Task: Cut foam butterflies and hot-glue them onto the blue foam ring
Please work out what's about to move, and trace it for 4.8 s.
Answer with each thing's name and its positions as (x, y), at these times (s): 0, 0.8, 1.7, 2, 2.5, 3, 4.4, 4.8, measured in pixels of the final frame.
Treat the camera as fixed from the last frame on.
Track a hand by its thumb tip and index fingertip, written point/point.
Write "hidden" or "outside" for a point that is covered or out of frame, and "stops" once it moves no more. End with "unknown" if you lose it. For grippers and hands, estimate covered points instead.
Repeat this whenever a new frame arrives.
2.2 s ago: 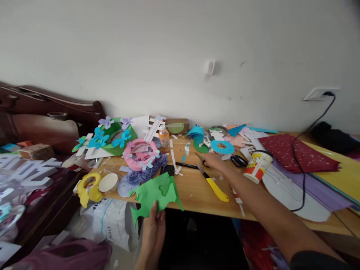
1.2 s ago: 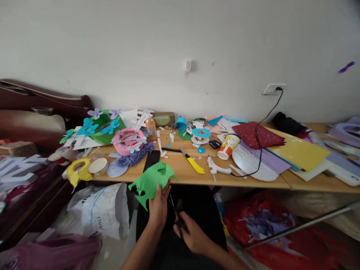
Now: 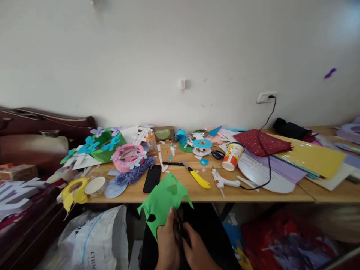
green foam sheet with cutouts: (164, 201) (161, 204) (164, 203) (164, 201) (166, 201) (168, 200) hidden (180, 195)
black-handled scissors: (179, 224) (179, 226) (181, 226) (183, 226) (183, 228) (184, 226) (186, 226) (188, 226)
left hand: (174, 209)/(174, 222) (172, 211)/(173, 221) (176, 208)/(178, 223) (176, 209)/(177, 222) (178, 208)/(177, 216) (180, 209)/(179, 218) unknown
right hand: (180, 238)/(176, 231) (180, 238)/(176, 237) (184, 239)/(179, 236) (185, 239)/(181, 239) (185, 241)/(182, 240) (186, 239)/(183, 237) (188, 236)/(185, 237) (190, 235)/(186, 234)

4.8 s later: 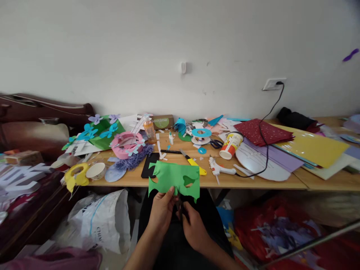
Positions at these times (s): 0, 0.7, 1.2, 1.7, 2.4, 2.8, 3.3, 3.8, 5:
green foam sheet with cutouts: (174, 179) (181, 181) (186, 180) (191, 188) (187, 200) (191, 198) (197, 194) (198, 195) (170, 175)
black-handled scissors: (181, 207) (184, 204) (186, 204) (187, 206) hidden hidden (189, 203) hidden (204, 217)
left hand: (175, 188)/(174, 188) (178, 189)/(175, 191) (179, 189)/(177, 192) (179, 189)/(177, 193) (175, 183)/(171, 194) (173, 184)/(170, 195) (176, 187)/(174, 197) (176, 186)/(174, 197) (168, 184)/(164, 184)
right hand: (183, 215)/(179, 214) (185, 212)/(179, 206) (189, 209)/(183, 203) (188, 211)/(184, 206) (194, 211)/(185, 204) (193, 213)/(187, 199) (190, 216)/(183, 207) unknown

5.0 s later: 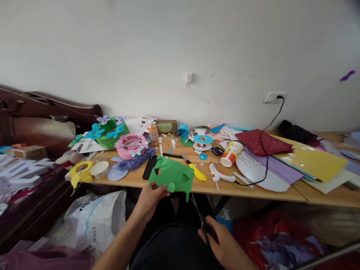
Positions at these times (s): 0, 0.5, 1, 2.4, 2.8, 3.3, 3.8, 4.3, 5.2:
green foam sheet with cutouts: (172, 176) (168, 185) (171, 184) (170, 183) (184, 194) (181, 191) (186, 193) (187, 194) (182, 194)
black-handled scissors: (202, 220) (186, 226) (186, 223) (185, 220) (187, 220) (187, 219) (187, 223) (187, 223) (189, 220)
left hand: (170, 184)/(165, 185) (171, 195)/(166, 199) (174, 197)/(172, 198) (175, 195)/(177, 195) (181, 198)/(182, 199) (182, 203)/(179, 207) stops
right hand: (199, 230)/(202, 234) (183, 236)/(187, 242) (188, 238)/(187, 236) (185, 233)/(185, 236) (186, 229)/(183, 227) (187, 228)/(184, 229) (189, 232)/(184, 228) (190, 232)/(184, 227) (194, 230)/(189, 228)

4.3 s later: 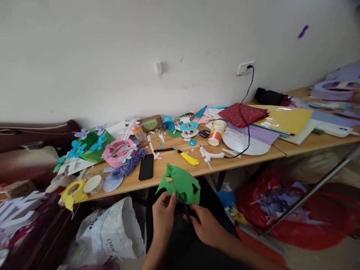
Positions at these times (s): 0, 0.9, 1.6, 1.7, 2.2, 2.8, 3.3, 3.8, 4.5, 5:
green foam sheet with cutouts: (180, 184) (175, 186) (173, 184) (173, 184) (175, 192) (179, 183) (182, 179) (192, 184) (192, 182) (191, 188)
black-handled scissors: (187, 209) (188, 206) (188, 202) (191, 201) (193, 201) (193, 195) (197, 198) (196, 200) (195, 200) (196, 203)
left hand: (177, 192)/(178, 197) (175, 193)/(176, 199) (174, 193)/(176, 200) (175, 192)/(178, 197) (176, 196)/(176, 205) (178, 188)/(182, 196) (179, 192)/(179, 202) (178, 186)/(181, 197) stops
right hand: (191, 217)/(185, 214) (194, 213)/(190, 213) (196, 208)/(193, 209) (196, 208)/(193, 208) (201, 207)/(200, 208) (202, 204)/(200, 204) (205, 204)/(203, 205) (201, 206)/(199, 205) (199, 208)/(196, 209) (200, 210)/(195, 208)

